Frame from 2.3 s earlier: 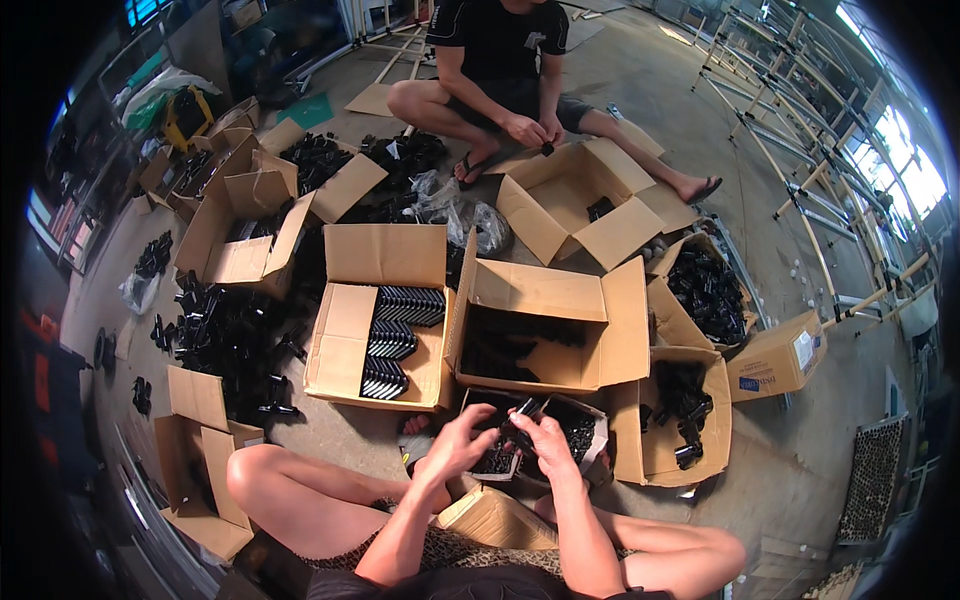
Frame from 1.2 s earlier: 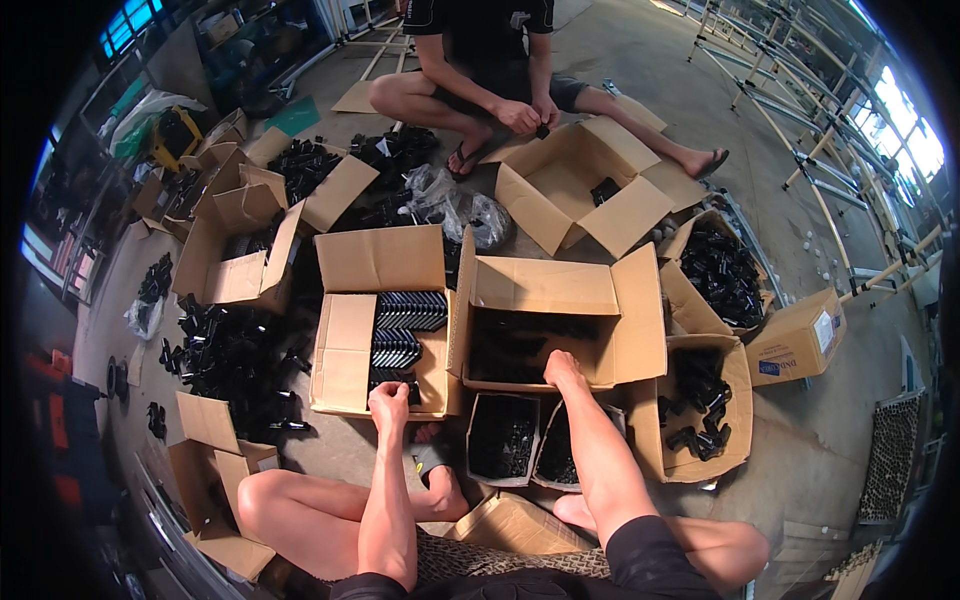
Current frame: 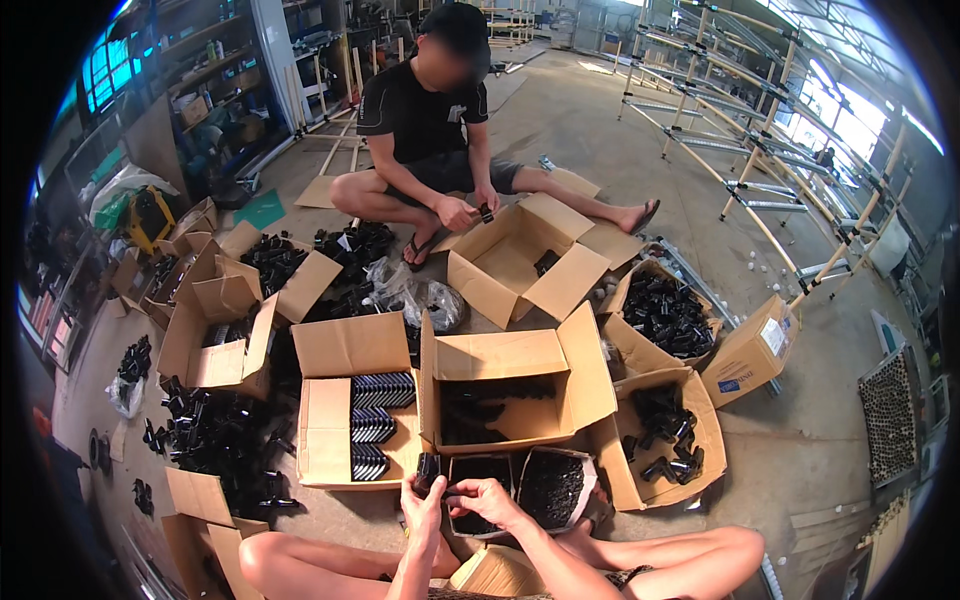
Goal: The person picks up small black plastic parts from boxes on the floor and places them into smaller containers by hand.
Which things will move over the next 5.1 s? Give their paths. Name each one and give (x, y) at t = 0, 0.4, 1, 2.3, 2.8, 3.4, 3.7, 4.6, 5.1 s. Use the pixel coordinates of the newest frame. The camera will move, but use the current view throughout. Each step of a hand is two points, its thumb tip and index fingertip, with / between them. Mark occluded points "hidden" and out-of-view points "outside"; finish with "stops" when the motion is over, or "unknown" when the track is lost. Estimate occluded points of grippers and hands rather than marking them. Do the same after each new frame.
black pipe joint connector: (427, 472) (446, 464) (483, 482) (479, 486) (482, 474) (486, 471) (484, 469) (484, 467) (476, 484)
left hand: (437, 477)/(424, 472) (458, 473)/(444, 462) (490, 493)/(474, 477) (487, 491)/(476, 474) (492, 486)/(477, 468) (477, 477)/(469, 464) (472, 474)/(466, 462) (479, 475)/(471, 466) (463, 473)/(471, 479)
right hand: (453, 498)/(446, 492) (477, 501)/(479, 497) (477, 512)/(481, 511) (482, 473)/(487, 476) (504, 463)/(500, 458) (496, 476)/(482, 470) (490, 479)/(480, 468) (486, 475)/(484, 472) (535, 501)/(542, 491)

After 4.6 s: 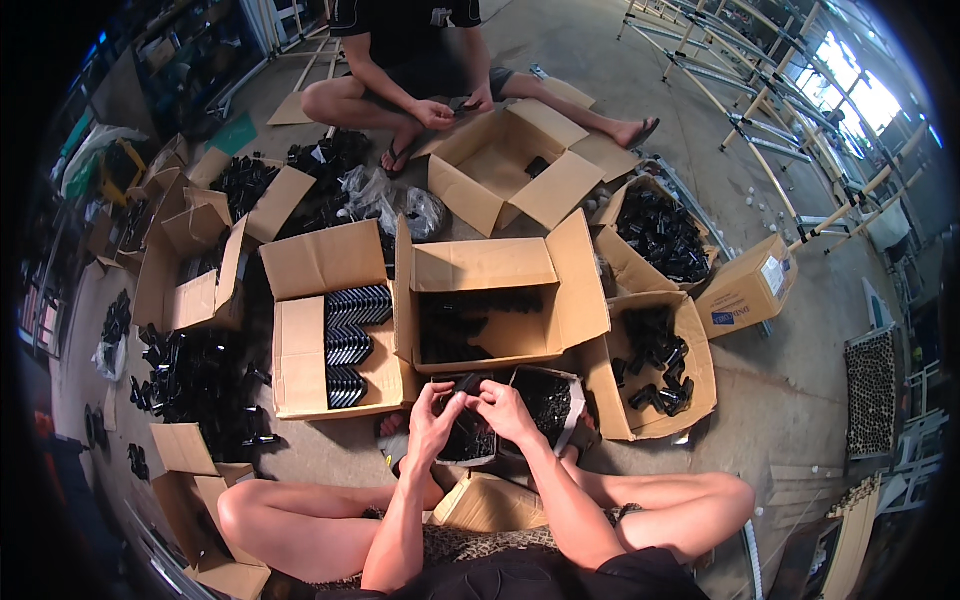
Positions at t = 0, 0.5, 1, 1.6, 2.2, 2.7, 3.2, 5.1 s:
black pipe joint connector: (466, 388) (459, 406) (486, 413) (479, 397) (469, 389) (467, 388) (467, 386) (459, 389)
left hand: (461, 397)/(452, 387) (444, 395)/(453, 401) (469, 401)/(467, 400) (462, 397)/(459, 393) (464, 396)/(456, 388) stops
right hand: (469, 397)/(466, 394) (520, 423)/(527, 413) (518, 434)/(524, 426) (497, 393)/(498, 388) (477, 397)/(478, 391) (477, 390)/(479, 396) (475, 388)/(478, 391) (469, 387)/(469, 391)

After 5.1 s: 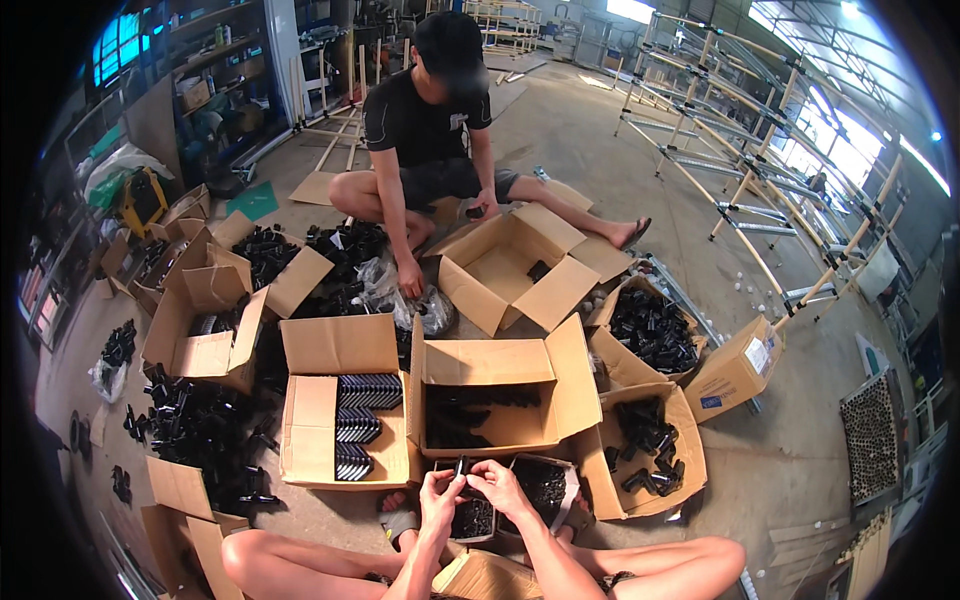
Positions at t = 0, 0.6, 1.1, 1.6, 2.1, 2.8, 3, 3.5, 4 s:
black pipe joint connector: (461, 472) (480, 500) (454, 490) (459, 497) (440, 482) (461, 488) (461, 486) (471, 473) (473, 471)
left hand: (460, 478)/(452, 474) (481, 517)/(466, 479) (453, 505)/(438, 494) (465, 508)/(449, 490) (447, 489)/(437, 476) (468, 496)/(458, 475) (468, 493)/(457, 473) (462, 481)/(454, 469) (465, 481)/(458, 469)
right hand: (470, 471)/(470, 475) (477, 487)/(479, 498) (456, 507)/(459, 503) (451, 523)/(453, 523) (453, 501)/(462, 500) (464, 474)/(469, 481) (475, 463)/(478, 470) (480, 483)/(471, 476) (475, 479)/(472, 478)

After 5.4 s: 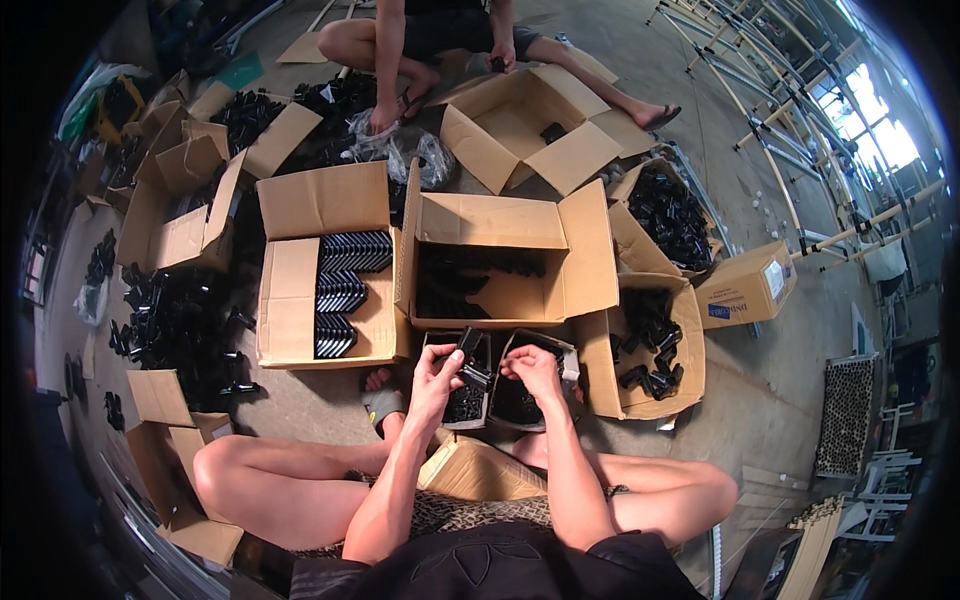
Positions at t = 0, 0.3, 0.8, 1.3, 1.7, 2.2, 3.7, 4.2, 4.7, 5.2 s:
black pipe joint connector: (471, 357) (472, 355) (463, 347) (461, 344) (462, 343) (462, 342) (458, 341) (465, 353) (605, 293) hidden
left hand: (458, 353)/(457, 349) (463, 355)/(457, 350) (457, 352)/(449, 347) (456, 352)/(448, 345) (456, 352)/(447, 346) (457, 352)/(448, 346) (454, 352)/(446, 345) (456, 355)/(449, 352) (366, 335)/(359, 335) (352, 337)/(346, 335)
right hand: (508, 361)/(509, 358) (482, 353)/(482, 348) (471, 352)/(472, 352) (471, 353)/(473, 348) (469, 354)/(471, 348) (469, 357)/(470, 352) (468, 356)/(469, 357) (463, 362)/(464, 369) (611, 321)/(588, 299) (484, 305)/(486, 300)

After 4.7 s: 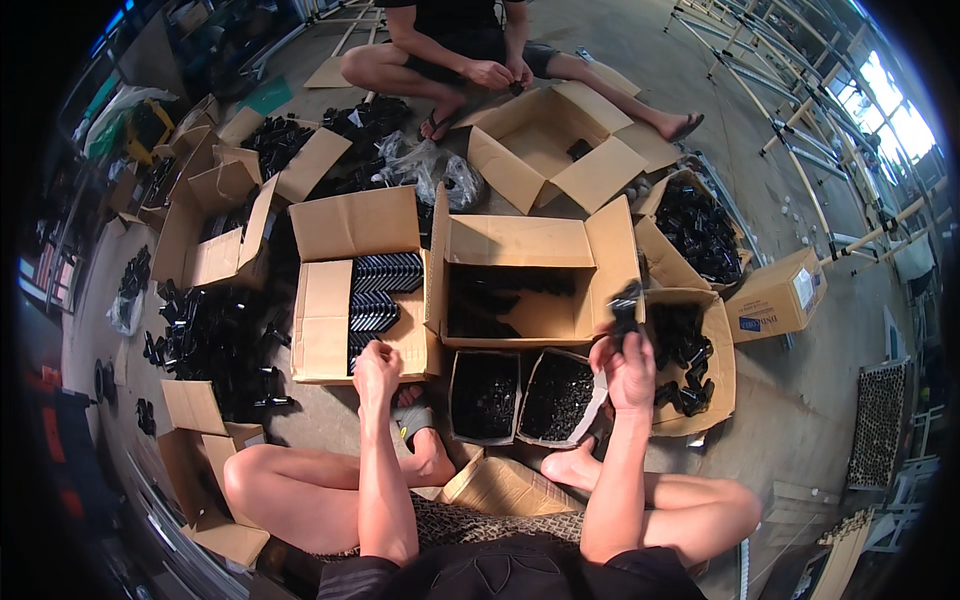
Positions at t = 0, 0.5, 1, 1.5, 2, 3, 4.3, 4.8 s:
black pipe joint connector: hidden (366, 352) (386, 353) (442, 354) (451, 359) (487, 371) (493, 365) (486, 373)
left hand: (396, 354)/(389, 355) (384, 356)/(378, 355) (376, 348)/(372, 347) (419, 354)/(422, 355) (446, 359)/(438, 349) (489, 379)/(474, 358) (495, 379)/(485, 355) (494, 384)/(483, 361)
right hand: (631, 339)/(610, 317) (513, 324)/(515, 319) (516, 323)/(514, 320) (461, 373)/(458, 362) (478, 377)/(477, 366) (523, 366)/(527, 362) (523, 358)/(511, 347) (505, 368)/(501, 353)

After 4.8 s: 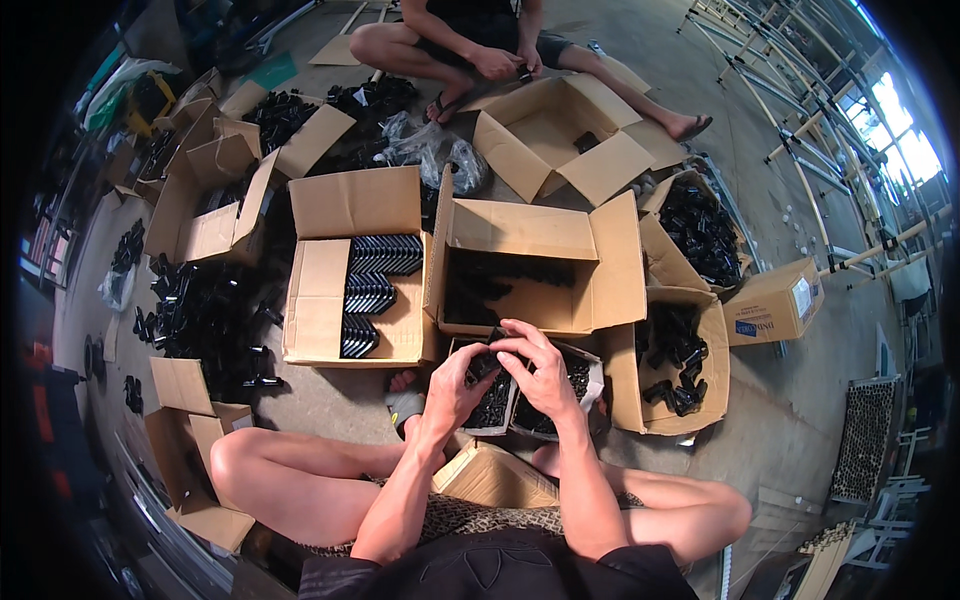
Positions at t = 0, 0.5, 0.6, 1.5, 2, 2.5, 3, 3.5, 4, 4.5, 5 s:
left hand: (493, 372)/(483, 348) (495, 368)/(485, 345) (488, 368)/(480, 346) (468, 360)/(466, 338) (467, 358)/(467, 340) (475, 361)/(473, 342) (479, 359)/(476, 352) (474, 352)/(474, 354) (484, 356)/(482, 351) stops
right hand: (506, 356)/(502, 341) (504, 359)/(490, 341) (503, 359)/(488, 341) (485, 369)/(476, 352) (485, 373)/(477, 359) (486, 366)/(479, 354) (518, 356)/(516, 356) (531, 396)/(541, 389) (534, 388)/(541, 389) (505, 359)/(502, 356) (500, 363)/(499, 360)

